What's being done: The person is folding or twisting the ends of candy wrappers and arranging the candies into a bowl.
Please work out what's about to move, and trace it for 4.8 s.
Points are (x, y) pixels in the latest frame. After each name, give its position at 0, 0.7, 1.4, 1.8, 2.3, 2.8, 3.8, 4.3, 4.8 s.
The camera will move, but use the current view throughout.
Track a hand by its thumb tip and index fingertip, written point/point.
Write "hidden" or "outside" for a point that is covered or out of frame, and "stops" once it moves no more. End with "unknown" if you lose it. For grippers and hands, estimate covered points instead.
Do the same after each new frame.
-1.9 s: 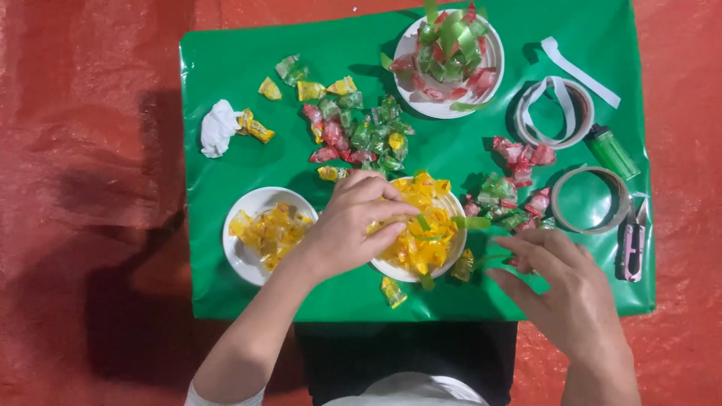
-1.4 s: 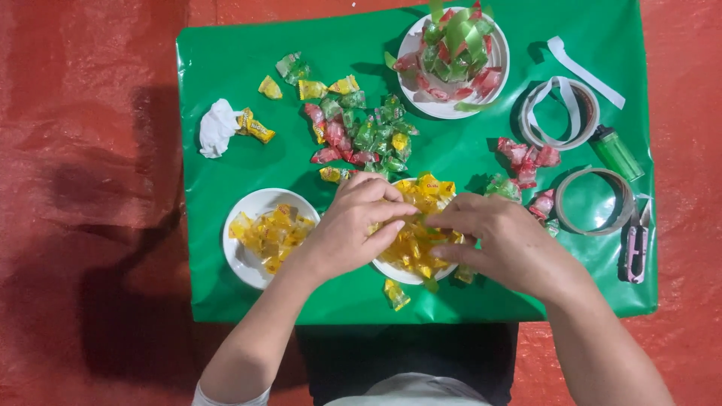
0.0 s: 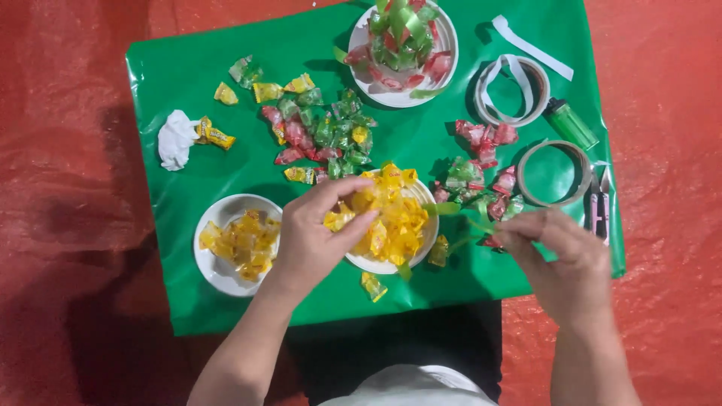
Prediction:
yellow wrapped candy cluster: (390, 217) (386, 215) (377, 214) (370, 212) (366, 213) (369, 218) stops
green ribbon pieces: (482, 219) (464, 231) (458, 244) stops
left hand: (374, 214)/(370, 180) (371, 230)/(373, 203) (338, 216)/(350, 198) (332, 197)/(339, 176) (327, 204)/(333, 182) (346, 204)/(347, 189) (353, 209)/(349, 197) (361, 218)/(354, 207) (361, 216)/(355, 205)
right hand: (497, 235)/(498, 231) (471, 243)/(474, 236) (476, 227)/(473, 213) (408, 176)/(400, 166) (387, 203)/(390, 184) (388, 204)/(388, 184) (383, 200)/(375, 188) (373, 200)/(366, 196) (378, 190)/(372, 184)

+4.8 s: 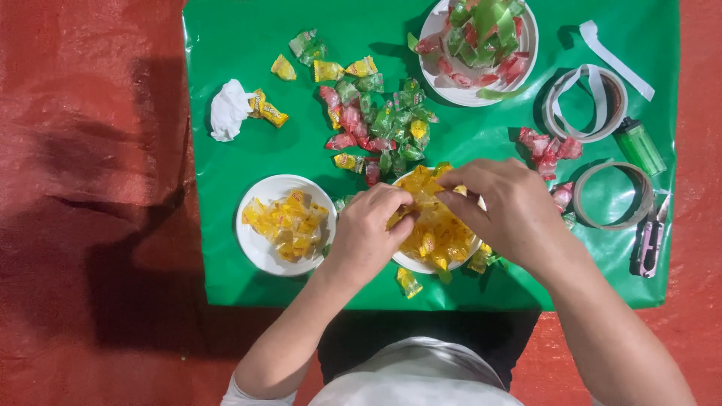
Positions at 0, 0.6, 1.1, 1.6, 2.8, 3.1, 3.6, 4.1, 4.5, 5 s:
yellow wrapped candy cluster: (433, 220) (434, 217) (432, 216) (435, 215) (443, 214) (444, 217) (445, 219) stops
left hand: (415, 215)/(413, 203) (420, 218)/(418, 207) (410, 219)/(421, 207) (416, 217)/(426, 211) (423, 186)/(433, 172) (427, 189)/(430, 170) (429, 196)/(437, 173) (426, 198)/(441, 191) (429, 208)/(441, 205) (424, 212)/(443, 193)
right hand: (444, 194)/(439, 186) (449, 219)/(451, 212) (450, 220)/(448, 214) (455, 219)/(447, 219) (477, 187)/(473, 163) (478, 187)/(473, 172) (475, 183)/(470, 164) (463, 182)/(460, 175) (463, 187)/(460, 183) (472, 182)/(467, 178)

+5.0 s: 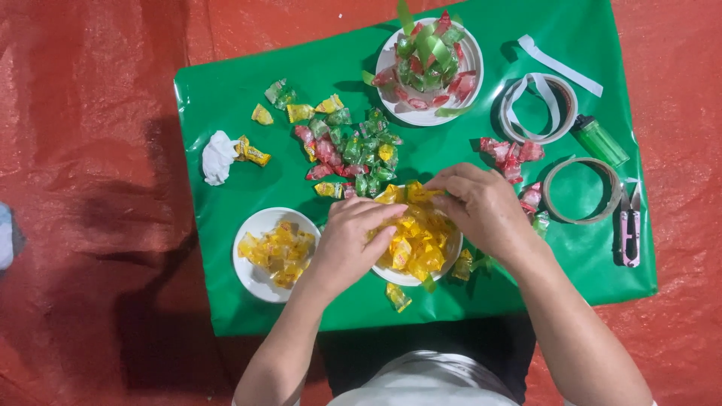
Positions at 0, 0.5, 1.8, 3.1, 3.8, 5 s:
left hand: (391, 228)/(406, 209) (385, 222)/(390, 181) (397, 207)/(400, 203) (384, 213)/(403, 192) (384, 213)/(410, 205) (385, 211)/(410, 204)
right hand: (433, 195)/(429, 192) (411, 228)/(405, 217) (418, 225)/(412, 221) (431, 205)/(421, 200) (442, 201)/(438, 190) (438, 196)/(426, 189)

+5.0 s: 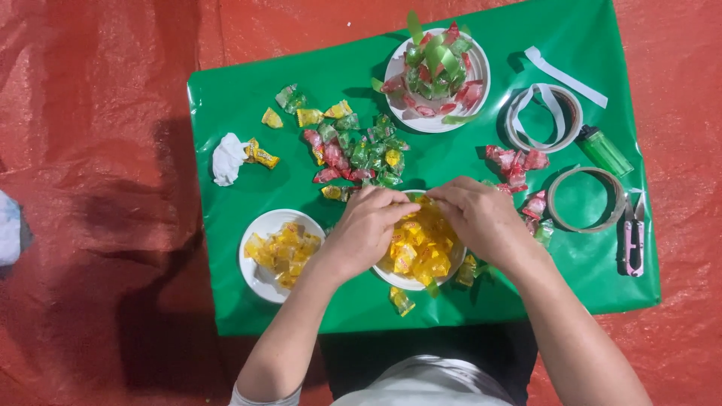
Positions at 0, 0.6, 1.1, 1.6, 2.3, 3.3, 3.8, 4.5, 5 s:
left hand: (391, 215)/(416, 209) (391, 216)/(417, 204) (404, 211)/(420, 205) (406, 212)/(419, 203) (405, 213)/(418, 206) (405, 213)/(418, 208) (404, 215)/(421, 202) (416, 221)/(425, 203) (416, 222)/(424, 207)
right hand: (444, 202)/(432, 194) (447, 208)/(430, 201) (462, 204)/(450, 198) (425, 320)/(487, 222) (412, 313)/(480, 225) (397, 290)/(466, 206) (396, 280)/(456, 212) (402, 274)/(436, 212) (407, 272)/(428, 215)

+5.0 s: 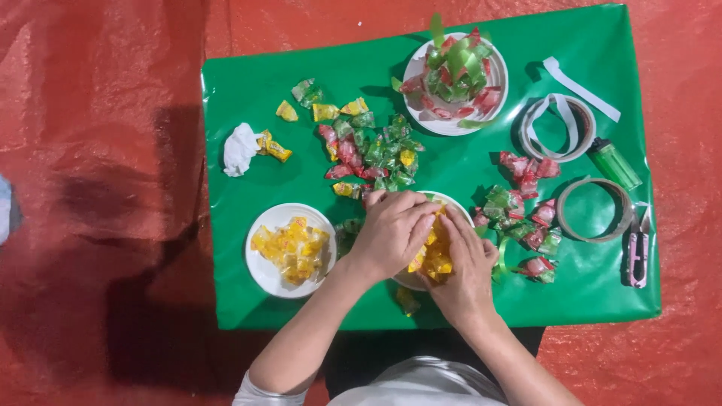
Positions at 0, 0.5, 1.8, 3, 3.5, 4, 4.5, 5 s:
yellow wrapped candy cluster: (434, 246) (433, 246) (427, 242) (427, 242) (427, 243) (427, 242) (418, 241) (419, 242)
left hand: (432, 221)/(438, 208) (432, 221)/(438, 208) (411, 218)/(424, 211) (416, 217)/(420, 213) (416, 220)/(421, 217) (415, 222)/(421, 220) (382, 210)/(402, 194) (378, 216)/(398, 206)
right hand: (414, 271)/(440, 216) (414, 271)/(442, 215) (415, 273)/(440, 215) (416, 272)/(439, 215) (415, 271)/(434, 215) (416, 273)/(430, 217) (417, 274)/(425, 219) (424, 278)/(425, 222)

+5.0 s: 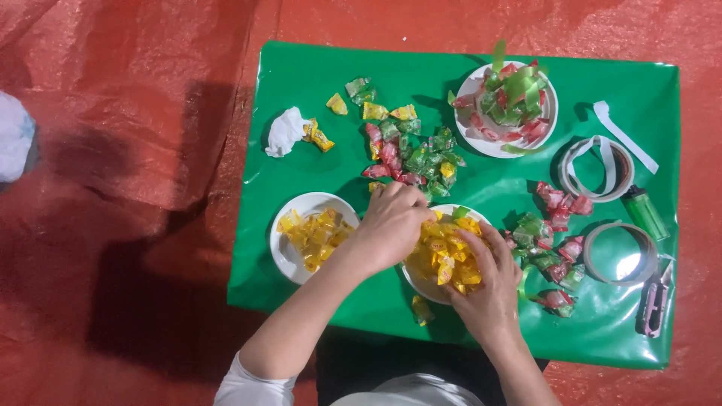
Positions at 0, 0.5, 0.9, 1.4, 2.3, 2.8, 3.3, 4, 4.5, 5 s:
left hand: (413, 220)/(433, 214) (422, 214)/(444, 211) (425, 216)/(445, 214) (420, 204)/(446, 208) (416, 207)/(444, 200) (411, 222)/(431, 216) (421, 218)/(434, 218) (417, 222)/(431, 211) (445, 210)/(462, 206) (436, 215)/(454, 206)

